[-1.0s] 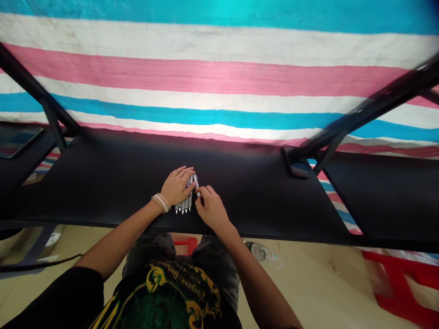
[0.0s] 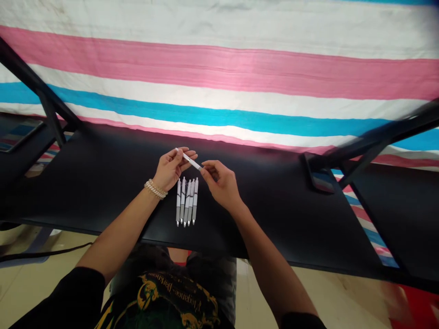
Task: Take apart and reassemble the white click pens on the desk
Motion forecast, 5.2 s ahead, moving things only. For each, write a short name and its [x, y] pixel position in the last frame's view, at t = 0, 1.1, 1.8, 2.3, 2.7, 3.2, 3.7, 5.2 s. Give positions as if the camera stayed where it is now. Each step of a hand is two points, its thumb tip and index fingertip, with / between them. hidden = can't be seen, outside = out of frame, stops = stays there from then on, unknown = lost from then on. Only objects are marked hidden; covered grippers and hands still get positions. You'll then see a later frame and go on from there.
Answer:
white click pen with grey grip: [193, 163] [191, 159] [191, 158] [193, 160] [194, 162] [193, 161] [192, 163] [150, 156]
left hand: [184, 149]/[189, 149] [181, 150]/[183, 152] [179, 148]/[181, 150] [182, 150]/[184, 152] [182, 151]/[185, 153] [180, 149]/[182, 152] [181, 150]/[183, 152] [130, 131]/[143, 140]
right hand: [202, 170]/[201, 169] [203, 167]/[204, 164] [213, 167]/[202, 163] [210, 167]/[202, 161] [208, 168]/[211, 159] [205, 169]/[209, 158] [206, 169]/[208, 160] [198, 194]/[197, 188]

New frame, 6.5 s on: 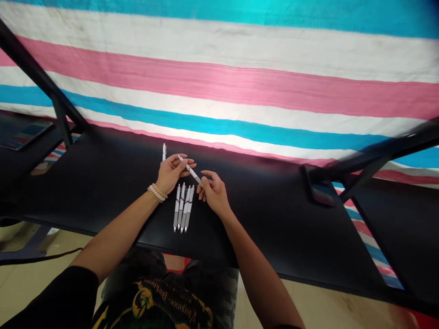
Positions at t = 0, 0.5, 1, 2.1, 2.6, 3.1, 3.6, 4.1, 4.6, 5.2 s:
white click pen with grey grip: [193, 174] [194, 168] [193, 169] [189, 167] [193, 170] [193, 171] [193, 171] [193, 170] [192, 171] [167, 175]
left hand: [189, 161]/[187, 158] [183, 156]/[182, 157] [185, 158]/[184, 158] [180, 154]/[178, 156] [187, 158]/[184, 160] [186, 158]/[183, 159] [185, 158]/[183, 159] [184, 156]/[182, 159] [186, 157]/[184, 159] [168, 150]/[173, 154]
right hand: [202, 176]/[199, 175] [206, 174]/[204, 170] [204, 174]/[202, 170] [206, 176]/[201, 173] [205, 178]/[212, 166] [204, 178]/[206, 170] stops

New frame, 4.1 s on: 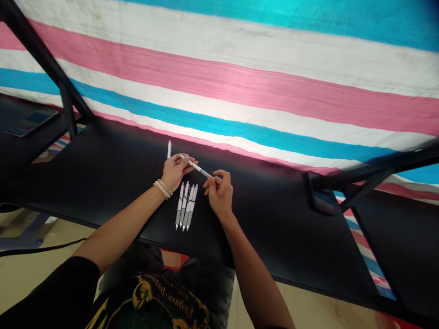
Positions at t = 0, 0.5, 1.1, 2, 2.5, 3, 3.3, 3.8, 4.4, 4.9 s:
white click pen with grey grip: [200, 170] [200, 171] [175, 172] [154, 153] [168, 154] stops
white click pen with grey grip: [192, 207] [192, 207] [192, 207] [192, 207] [194, 208] [192, 184] [198, 174] [198, 168] stops
left hand: [191, 155]/[187, 157] [193, 156]/[190, 158] [175, 147]/[180, 152] [140, 129]/[149, 134] [175, 151]/[171, 142] [182, 149]/[183, 148] [197, 160]/[200, 161] [188, 153]/[189, 156] stops
right hand: [209, 178]/[214, 172] [209, 177]/[214, 173] [207, 178]/[214, 170] [197, 208]/[197, 204] [189, 212]/[192, 213] [196, 190]/[200, 190] [201, 181]/[204, 181] [206, 177]/[206, 170] [207, 177]/[209, 170] [208, 179]/[203, 172]

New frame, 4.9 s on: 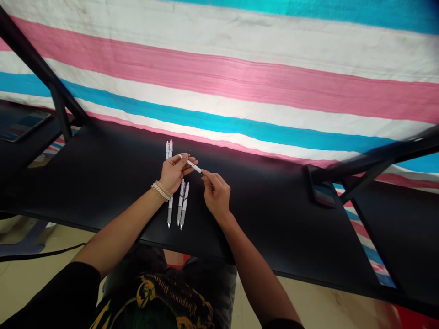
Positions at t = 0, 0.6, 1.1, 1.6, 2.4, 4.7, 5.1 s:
white click pen with grey grip: [196, 168] [195, 166] [199, 169] [199, 170] [196, 170] [162, 145] hidden
left hand: [188, 153]/[188, 155] [186, 152]/[186, 155] [189, 153]/[188, 156] [188, 154]/[188, 156] [188, 154]/[188, 157] [179, 154]/[172, 145] [175, 156]/[173, 147]
right hand: [207, 177]/[202, 170] [213, 176]/[205, 172] [208, 178]/[205, 169] [209, 176]/[216, 166] [208, 175]/[215, 170] unknown

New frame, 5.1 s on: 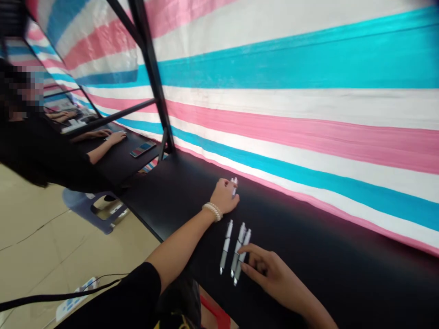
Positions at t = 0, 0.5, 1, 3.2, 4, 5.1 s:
white click pen with grey grip: [242, 257] [242, 257] [242, 257] [242, 257] [242, 257] [245, 244]
white click pen with grey grip: [238, 249] [238, 249] [238, 249] [238, 249] [238, 249] [240, 239]
small black clip-like object: hidden hidden hidden [323, 318] outside outside
right hand: [239, 260]/[237, 254] [242, 266]/[238, 256] [243, 266]/[238, 255] outside/[354, 324] outside [223, 249]/[226, 236]

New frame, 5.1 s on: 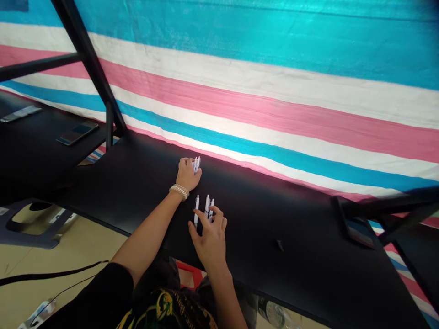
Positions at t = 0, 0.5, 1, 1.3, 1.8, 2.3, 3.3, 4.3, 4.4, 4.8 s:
white click pen with grey grip: [211, 212] [218, 214] [220, 224] [220, 225] [224, 226] [228, 223] [222, 181] stops
white click pen with grey grip: [206, 209] [214, 212] [219, 220] stops
white click pen with grey grip: [196, 215] [211, 214] [212, 220] stops
left hand: [198, 169]/[196, 161] [198, 170]/[196, 161] [198, 170]/[196, 161] [198, 170]/[196, 161] [202, 168]/[204, 162] [219, 181]/[219, 179] [216, 169]/[217, 172] [215, 169]/[215, 173] [216, 169]/[216, 173] [219, 171]/[217, 172]
right hand: [193, 222]/[195, 211] [207, 223]/[205, 215] [224, 223]/[225, 216] [224, 225]/[221, 219] [220, 225]/[219, 224] [224, 225]/[223, 225] [232, 185]/[225, 187] [230, 188]/[229, 185] stops

